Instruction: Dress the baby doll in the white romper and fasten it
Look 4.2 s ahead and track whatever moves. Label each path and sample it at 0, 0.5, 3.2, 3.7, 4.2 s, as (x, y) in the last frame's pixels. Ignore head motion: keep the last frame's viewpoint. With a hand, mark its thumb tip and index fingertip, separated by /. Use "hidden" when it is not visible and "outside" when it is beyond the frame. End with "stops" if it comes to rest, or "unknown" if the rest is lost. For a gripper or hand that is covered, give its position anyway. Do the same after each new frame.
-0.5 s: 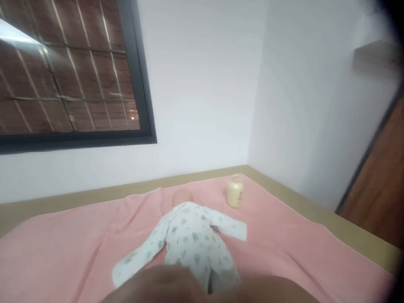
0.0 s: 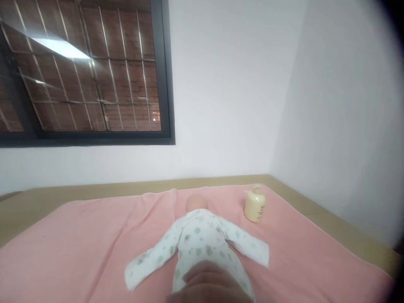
baby doll in white patterned romper: (203, 242) (204, 241) (199, 251) stops

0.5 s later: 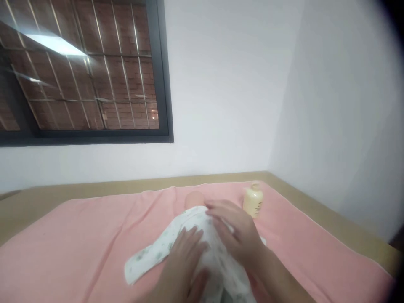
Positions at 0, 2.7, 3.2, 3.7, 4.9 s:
baby doll in white patterned romper: (202, 237) (197, 247) (197, 246) (196, 247) (200, 239)
left hand: (204, 273)/(209, 248) (214, 279)/(225, 276) (214, 279)/(224, 279) (213, 283)/(223, 278) (197, 208)/(192, 218)
right hand: (218, 223)/(207, 215) (193, 229)/(196, 209) (191, 232)/(187, 214) (199, 227)/(193, 230) (199, 210)/(204, 219)

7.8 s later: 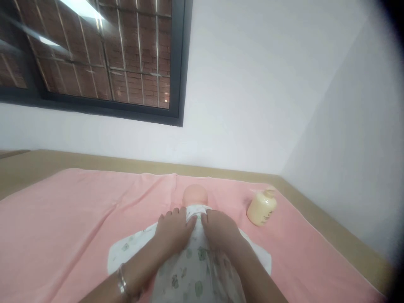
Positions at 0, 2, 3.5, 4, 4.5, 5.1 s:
baby doll in white patterned romper: (196, 247) (188, 215) hidden hidden (190, 218) (193, 233)
left hand: (194, 216)/(187, 218) (185, 207)/(185, 213) unknown
right hand: (206, 218)/(206, 224) (195, 211)/(197, 210) unknown

